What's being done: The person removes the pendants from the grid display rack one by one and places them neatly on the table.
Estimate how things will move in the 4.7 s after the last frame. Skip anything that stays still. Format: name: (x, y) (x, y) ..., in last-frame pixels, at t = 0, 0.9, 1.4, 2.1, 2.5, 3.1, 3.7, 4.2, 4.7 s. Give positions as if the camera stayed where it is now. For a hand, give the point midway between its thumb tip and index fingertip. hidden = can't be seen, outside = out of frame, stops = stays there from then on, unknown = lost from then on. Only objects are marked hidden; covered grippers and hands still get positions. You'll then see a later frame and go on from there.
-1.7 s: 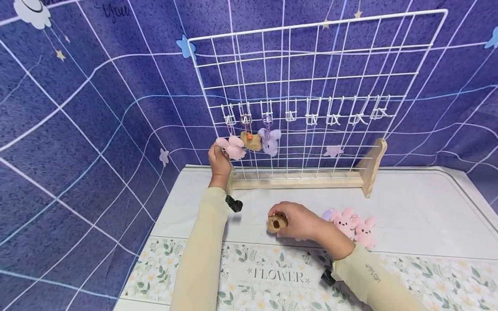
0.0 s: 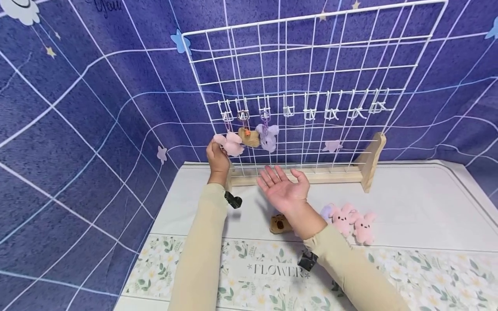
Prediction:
purple bunny plush pendant: (268, 137) (269, 144) (273, 146) (269, 163) (263, 171) (258, 195) (257, 213) (258, 221) (260, 221)
right hand: (277, 165) (269, 145) (269, 150) (264, 163) (262, 163) (256, 186) (254, 204) (255, 213) (260, 214)

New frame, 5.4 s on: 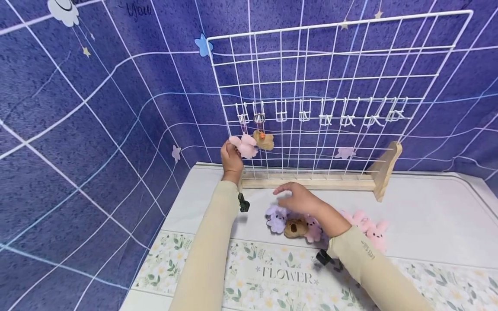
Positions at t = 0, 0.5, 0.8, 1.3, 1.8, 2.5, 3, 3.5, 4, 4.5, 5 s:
brown capybara plush pendant with orange top: (264, 141) (264, 141) (264, 141) (264, 141) (264, 141) (269, 136) (277, 143) (281, 152) (280, 160) (276, 164) (268, 166)
right hand: (270, 196) (275, 155) (273, 150) (274, 143) (271, 147) (274, 152) (279, 151) (277, 150) (274, 153) (271, 156) (265, 163)

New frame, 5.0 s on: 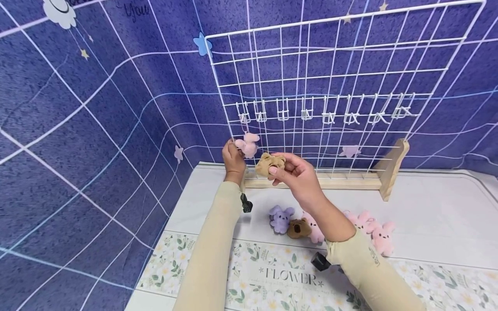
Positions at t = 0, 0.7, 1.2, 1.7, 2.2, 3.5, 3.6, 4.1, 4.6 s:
brown capybara plush pendant with orange top: (270, 166) (267, 173) (265, 183) (262, 192) (261, 203) (261, 220) stops
right hand: (267, 163) (264, 172) (262, 184) (260, 193) (260, 204) (260, 221) (260, 221) (258, 220) (258, 216)

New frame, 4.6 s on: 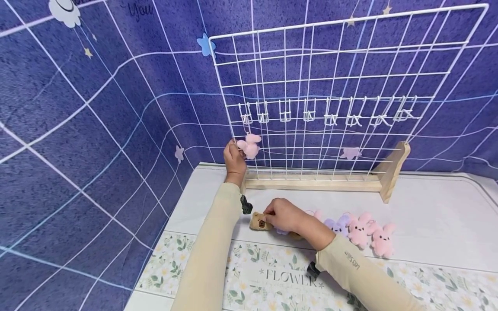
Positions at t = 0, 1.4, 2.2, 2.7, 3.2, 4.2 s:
pink bunny plush pendant: (250, 147) (250, 147) (250, 147) (245, 149) (243, 154) (249, 163)
right hand: (259, 217) (264, 177) (256, 154) (254, 153) (247, 155) (248, 157)

